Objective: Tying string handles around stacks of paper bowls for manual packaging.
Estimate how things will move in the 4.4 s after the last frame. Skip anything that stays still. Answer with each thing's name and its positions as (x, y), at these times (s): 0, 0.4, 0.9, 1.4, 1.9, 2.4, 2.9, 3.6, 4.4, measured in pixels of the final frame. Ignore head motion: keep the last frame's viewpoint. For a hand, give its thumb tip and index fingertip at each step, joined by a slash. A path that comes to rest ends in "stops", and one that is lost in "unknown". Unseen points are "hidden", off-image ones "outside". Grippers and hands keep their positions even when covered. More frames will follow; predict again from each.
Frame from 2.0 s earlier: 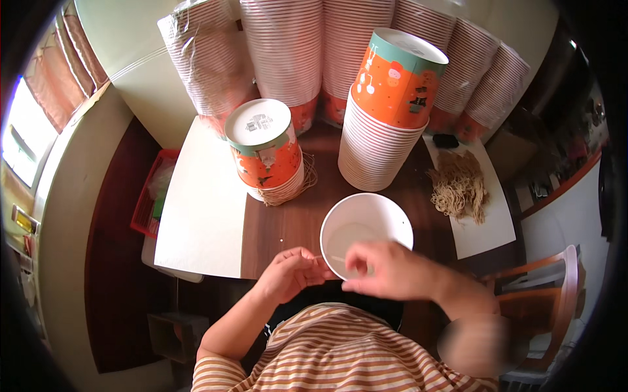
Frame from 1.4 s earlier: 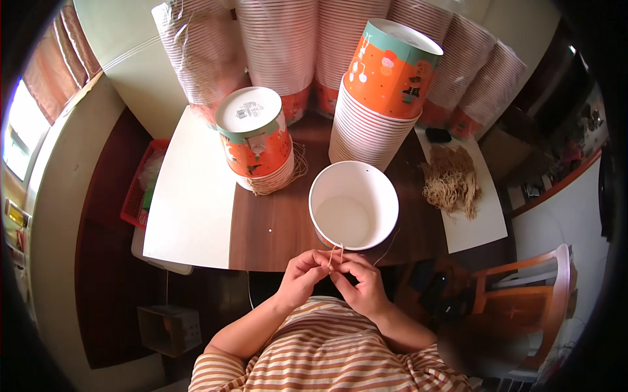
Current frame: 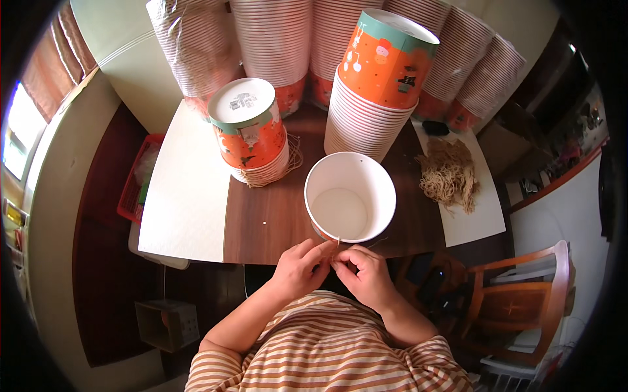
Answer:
left hand: (326, 260)/(333, 241) (329, 260)/(335, 249) (327, 255)/(326, 250) (331, 255)/(329, 254) (331, 258)/(326, 254) (330, 255)/(329, 255) (326, 255)/(322, 247) stops
right hand: (335, 263)/(338, 260) (335, 262)/(339, 258) (340, 255)/(342, 250) (342, 247)/(343, 242) (340, 248)/(341, 243) (335, 251)/(330, 248) (339, 250)/(334, 247) (338, 253)/(330, 253) (335, 249)/(333, 247)

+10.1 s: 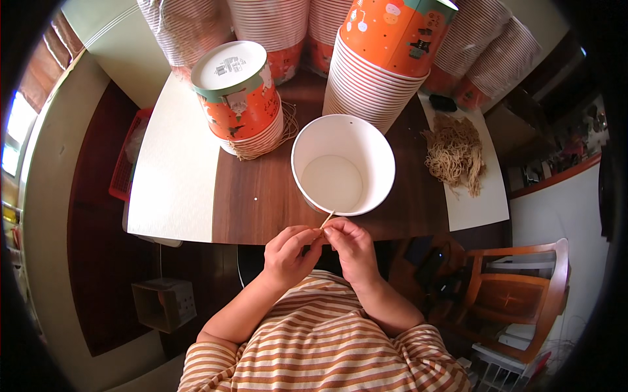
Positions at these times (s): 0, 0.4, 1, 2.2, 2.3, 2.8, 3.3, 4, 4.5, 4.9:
right hand: (327, 229)/(322, 230) (327, 230)/(321, 230) (328, 226)/(322, 225) (329, 226)/(326, 226) (329, 225)/(326, 224) (331, 224)/(327, 223) (322, 228)/(326, 225) (325, 227)/(329, 221) (327, 220)/(327, 219) (331, 212)/(330, 211)

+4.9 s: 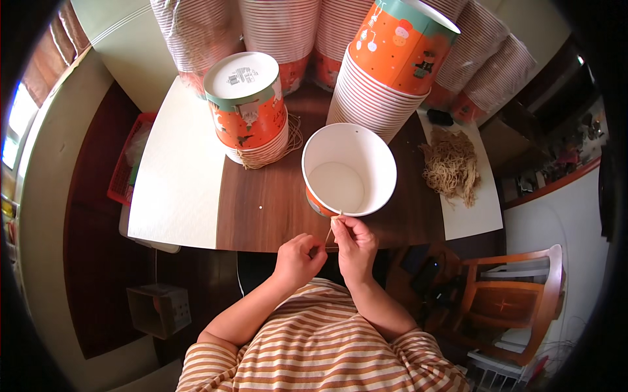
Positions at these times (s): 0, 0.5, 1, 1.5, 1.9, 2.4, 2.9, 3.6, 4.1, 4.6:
orange paper bowl with white interior: (348, 171) (348, 170) (348, 166) (348, 166) (345, 165) (367, 175) stops
piece of tan twine: (329, 234) (329, 233) (331, 231) (331, 228) (338, 242) (350, 247) (374, 247) (358, 235) (351, 239) (375, 236)
left hand: (321, 248)/(318, 247) (318, 251)/(317, 249) (318, 250)/(316, 248) (319, 251)/(316, 249) (332, 272)/(334, 269) (297, 287)/(300, 289) (294, 290)/(298, 295) (332, 266)/(330, 281) (316, 256)/(323, 271) (322, 269)/(326, 276)
right hand: (335, 221)/(333, 220) (336, 218)/(335, 216) (343, 211)/(341, 209) (342, 208)/(339, 209) (343, 220)/(362, 200) (402, 222)/(406, 202) (333, 283)/(335, 280) (321, 290)/(320, 248) (336, 266)/(336, 260) (337, 271)/(332, 253)

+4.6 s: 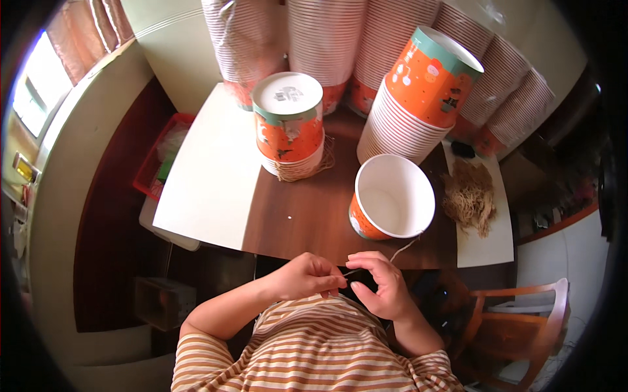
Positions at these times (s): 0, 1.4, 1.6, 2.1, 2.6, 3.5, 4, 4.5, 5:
orange paper bowl with white interior: (392, 198) (392, 198) (392, 198) (392, 198) (385, 203) (394, 219) stops
piece of tan twine: (394, 254) (393, 255) (395, 254) (399, 253) (406, 224) (373, 249) (360, 202) (354, 255) (365, 255)
left hand: (342, 280)/(344, 287) (331, 288)/(333, 282) (325, 290)/(334, 282) (326, 293)/(334, 292) (359, 167)/(359, 150) (350, 202)/(352, 198) (352, 204)/(358, 196) (341, 263)/(346, 262) (355, 248)/(359, 248)
right hand: (355, 282)/(354, 265) (344, 283)/(347, 279) (343, 286)/(346, 283) (345, 295)/(346, 291) (387, 174)/(388, 178) (371, 199)/(373, 201) (367, 198)/(366, 198) (373, 273)/(374, 246) (385, 260)/(383, 254)

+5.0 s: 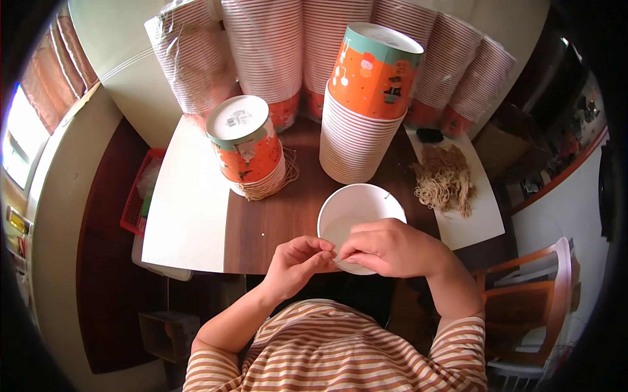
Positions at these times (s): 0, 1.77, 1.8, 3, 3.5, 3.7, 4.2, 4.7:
orange paper bowl with white interior: (360, 220) (344, 219) (340, 218) (312, 213) stops
piece of tan twine: (334, 259) (320, 263) (320, 263) (310, 229) (310, 229) (310, 229) (315, 229) (307, 229)
left hand: (323, 253)/(328, 253) (312, 270)/(310, 267) (312, 270)/(310, 267) (307, 276)/(305, 268) (307, 272)/(305, 267) (307, 272)/(306, 268) (304, 273)/(303, 268) (301, 272)/(303, 270)
right hand: (352, 261)/(349, 255) (333, 270)/(333, 266) (331, 269)/(332, 264) (318, 265)/(313, 261) stops

